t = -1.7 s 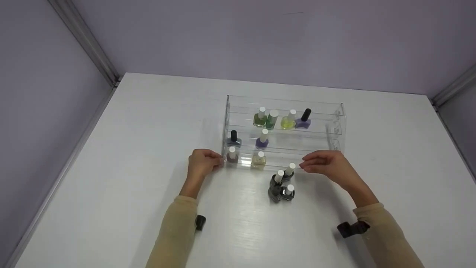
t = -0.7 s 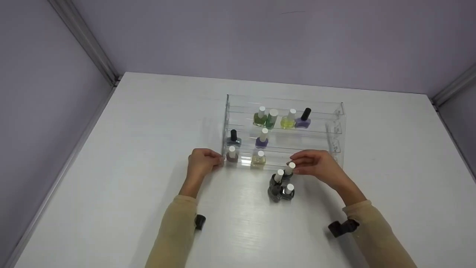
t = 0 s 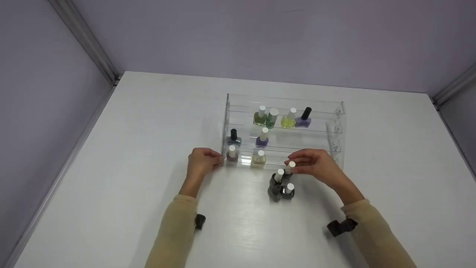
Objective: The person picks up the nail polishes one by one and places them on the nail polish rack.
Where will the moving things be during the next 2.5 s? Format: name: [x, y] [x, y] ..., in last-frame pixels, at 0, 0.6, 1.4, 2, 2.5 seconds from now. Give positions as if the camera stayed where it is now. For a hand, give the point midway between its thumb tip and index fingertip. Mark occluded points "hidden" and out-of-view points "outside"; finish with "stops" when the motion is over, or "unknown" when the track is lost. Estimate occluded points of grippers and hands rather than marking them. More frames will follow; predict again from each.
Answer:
navy nail polish bottle with white cap: [289, 170] [289, 170] [290, 169] [293, 167] [300, 158]
right hand: [290, 163] [291, 162] [292, 162] [296, 159] [303, 149]

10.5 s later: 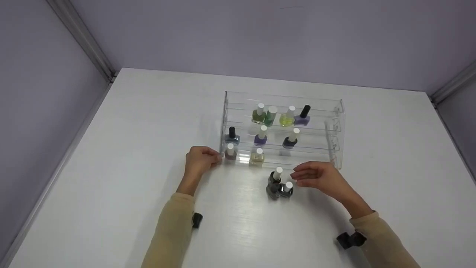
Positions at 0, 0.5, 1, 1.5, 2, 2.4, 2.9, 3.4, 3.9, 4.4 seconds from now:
right hand: [295, 175] [292, 179] [288, 182] [286, 182] [287, 182] [288, 181] [287, 183] [289, 180] [290, 179] [294, 174]

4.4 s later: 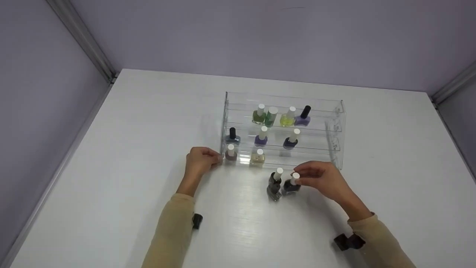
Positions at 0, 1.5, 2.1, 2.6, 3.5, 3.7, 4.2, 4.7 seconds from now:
black-green nail polish bottle with white cap: [292, 183] [312, 165] [307, 158] [301, 156] [293, 156] stops
right hand: [295, 175] [315, 155] [311, 149] [303, 147] [297, 148] [296, 148] [294, 150] [294, 152]

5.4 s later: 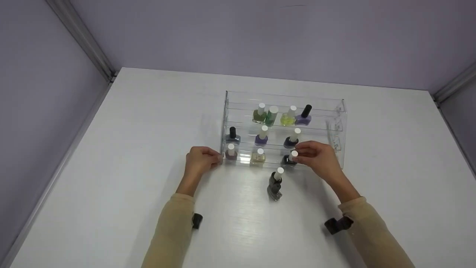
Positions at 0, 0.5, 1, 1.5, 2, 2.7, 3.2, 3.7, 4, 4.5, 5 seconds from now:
right hand: [294, 153] [295, 153] [296, 151] [299, 148] [298, 151] [288, 161] [283, 167] stops

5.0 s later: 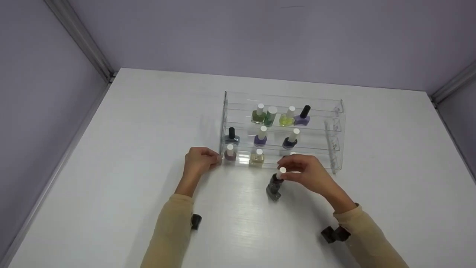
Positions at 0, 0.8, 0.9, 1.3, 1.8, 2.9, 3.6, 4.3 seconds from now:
dark burgundy nail polish bottle with white cap: [278, 176] [278, 175] [278, 175] [279, 175] [284, 171] [299, 163] [312, 154] [322, 146]
right hand: [280, 169] [281, 166] [281, 165] [281, 165] [287, 162] [303, 152] [318, 142] [328, 133]

